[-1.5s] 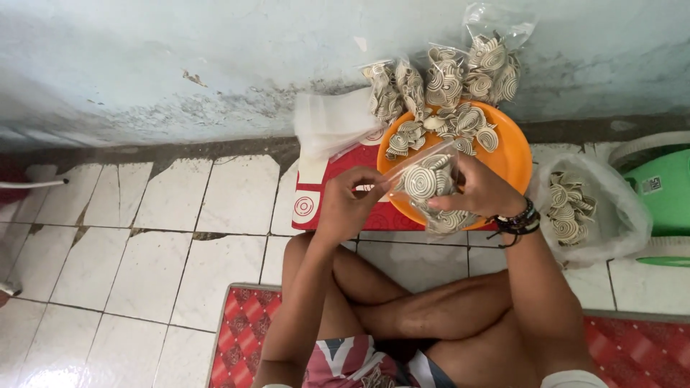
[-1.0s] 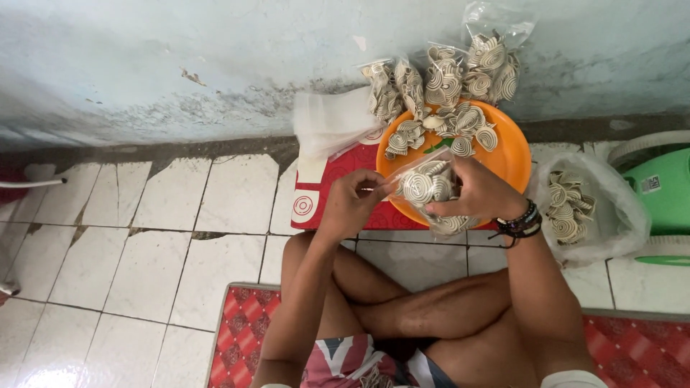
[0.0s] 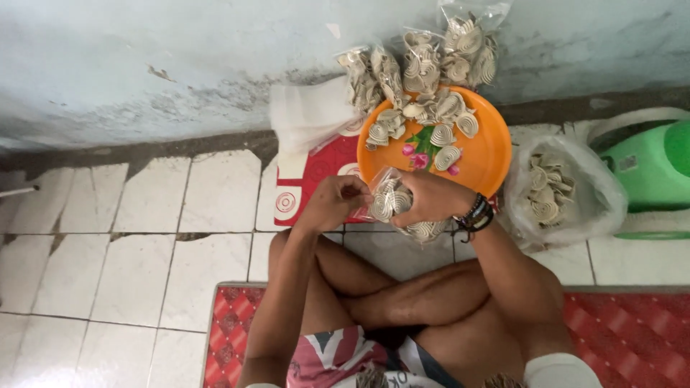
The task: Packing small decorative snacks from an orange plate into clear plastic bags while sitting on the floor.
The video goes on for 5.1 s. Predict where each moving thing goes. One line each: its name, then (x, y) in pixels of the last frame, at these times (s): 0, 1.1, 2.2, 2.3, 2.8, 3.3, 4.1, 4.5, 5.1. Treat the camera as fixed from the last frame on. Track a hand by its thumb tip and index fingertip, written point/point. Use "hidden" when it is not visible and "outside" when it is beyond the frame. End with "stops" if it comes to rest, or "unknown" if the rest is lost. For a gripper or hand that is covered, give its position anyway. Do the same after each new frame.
clear bag filled with spiral snacks: (403, 205) (411, 197) (387, 19) (387, 18) (388, 25) (394, 42) (386, 46) stops
left hand: (368, 202)/(369, 198) (376, 194)/(376, 194) (359, 173)/(338, 155) (360, 174)/(337, 155) (362, 175)/(338, 155) (361, 174)/(339, 155) (359, 173)/(343, 157) (370, 181)/(360, 168) (367, 180)/(361, 171)
right hand: (397, 226)/(388, 185) (405, 219)/(400, 181) (377, 36)/outside (377, 34)/outside (380, 37)/(398, 5) (386, 51)/(410, 18) (384, 103)/(408, 73) (315, 146)/(298, 114) (338, 144)/(335, 127)

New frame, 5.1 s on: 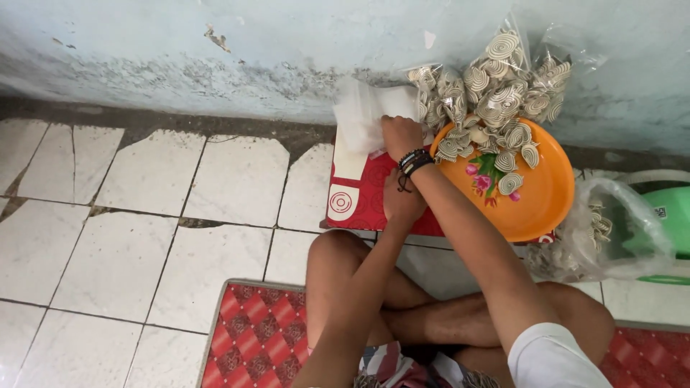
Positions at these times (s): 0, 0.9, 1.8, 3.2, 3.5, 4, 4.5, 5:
empty clear plastic zip bag: (379, 116) (399, 115) (426, 178) (440, 195) (440, 194) (441, 190) (446, 188) (447, 189)
round spiral snack: hidden hidden (510, 184) (510, 184) (510, 184) (505, 183) (512, 181) (542, 174)
left hand: (424, 186)/(415, 177) (424, 178)/(412, 160) (449, 203)/(416, 149) (453, 211)/(441, 174) (455, 214)/(440, 174) (454, 207)/(437, 166) stops
right hand: (387, 145)/(390, 128) (442, 123)/(435, 123) (449, 191)/(446, 178) (445, 198)/(453, 186) (450, 197)/(453, 185) (506, 189)/(521, 176) (507, 188)/(519, 174) (543, 178)/(559, 164)

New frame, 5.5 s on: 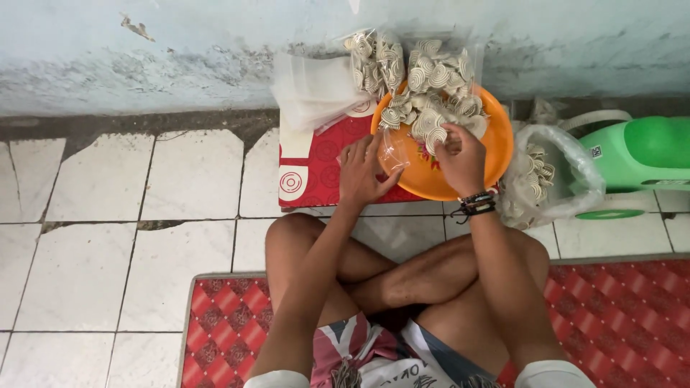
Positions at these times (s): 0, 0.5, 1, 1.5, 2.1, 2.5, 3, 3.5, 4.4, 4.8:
clear bag filled with spiral snacks: (433, 119) (433, 119) (415, 137) (437, 66) (435, 76) (426, 66) (432, 49) (438, 55) stops
right hand: (438, 145)/(443, 127) (477, 140)/(467, 134) (422, 162)/(444, 123) (449, 94)/(461, 43) (429, 108)/(443, 47) (426, 94)/(438, 39) (431, 68)/(430, 24) (437, 65)/(444, 55) (444, 108)/(452, 89) (440, 139)/(448, 117)

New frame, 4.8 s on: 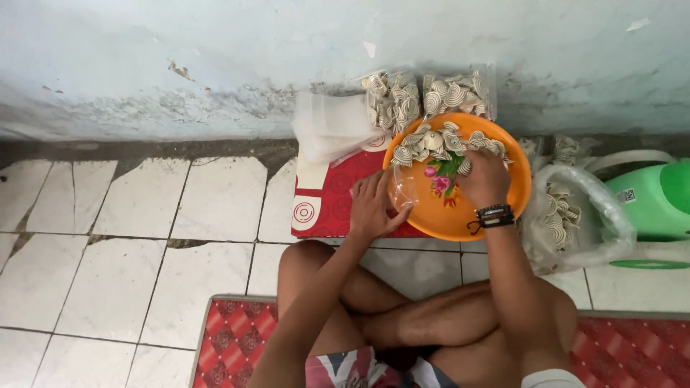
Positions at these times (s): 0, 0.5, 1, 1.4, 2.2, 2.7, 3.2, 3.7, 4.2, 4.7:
round spiral snack: (464, 165) (459, 169) (429, 168) (406, 184) (393, 194) hidden hidden hidden hidden hidden
right hand: (455, 176)/(465, 154) (462, 166)/(459, 164) (440, 166)/(442, 162) (417, 185)/(421, 177) (386, 190)/(404, 217) (447, 160)/(439, 156) (468, 187)/(473, 179) (465, 185)/(464, 177) (455, 191)/(456, 187) (451, 190)/(449, 186)

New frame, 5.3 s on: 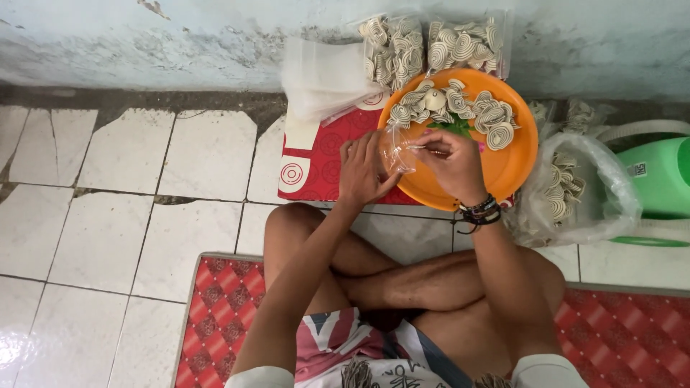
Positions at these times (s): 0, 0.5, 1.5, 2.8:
right hand: (415, 152)/(416, 141) (416, 148)/(411, 139) (441, 152)/(435, 143) (434, 166)/(422, 149)

